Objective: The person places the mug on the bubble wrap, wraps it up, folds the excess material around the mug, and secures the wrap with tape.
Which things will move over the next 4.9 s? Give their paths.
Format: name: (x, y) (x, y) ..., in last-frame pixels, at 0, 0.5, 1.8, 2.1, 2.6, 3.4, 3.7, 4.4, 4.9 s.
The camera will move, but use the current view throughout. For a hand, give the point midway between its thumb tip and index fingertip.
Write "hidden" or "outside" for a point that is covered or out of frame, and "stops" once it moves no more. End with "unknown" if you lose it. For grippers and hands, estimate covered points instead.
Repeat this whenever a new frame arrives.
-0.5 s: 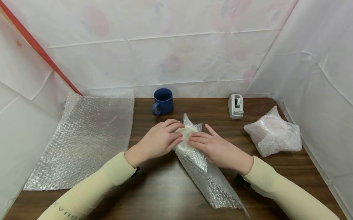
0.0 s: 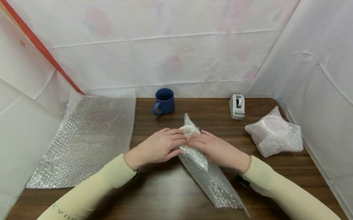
bubble wrap sheet: (201, 161) (201, 160) (194, 156) (198, 158) (195, 153) (200, 157) (199, 155) (196, 151) (197, 150)
left hand: (181, 148) (182, 150) (184, 151) (184, 153) (185, 152) (185, 153) (186, 153) (187, 160) (184, 150)
right hand: (192, 146) (213, 178) (193, 164) (200, 180) (191, 169) (208, 187) (196, 178) (189, 142) (192, 141)

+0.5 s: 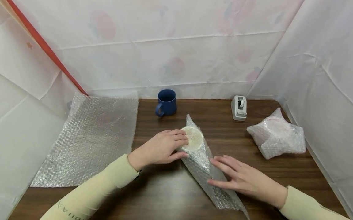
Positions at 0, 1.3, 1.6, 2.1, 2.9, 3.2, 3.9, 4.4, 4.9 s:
bubble wrap sheet: (203, 161) (196, 157) (200, 159) (197, 154) (201, 157) (201, 155) (198, 152) (199, 150) (201, 149)
left hand: (184, 150) (186, 152) (186, 153) (187, 152) (187, 153) (188, 153) (189, 161) (186, 150) (185, 154)
right hand: (215, 178) (195, 164) (202, 181) (192, 170) (210, 187) (197, 179) (191, 143) (194, 142) (197, 138)

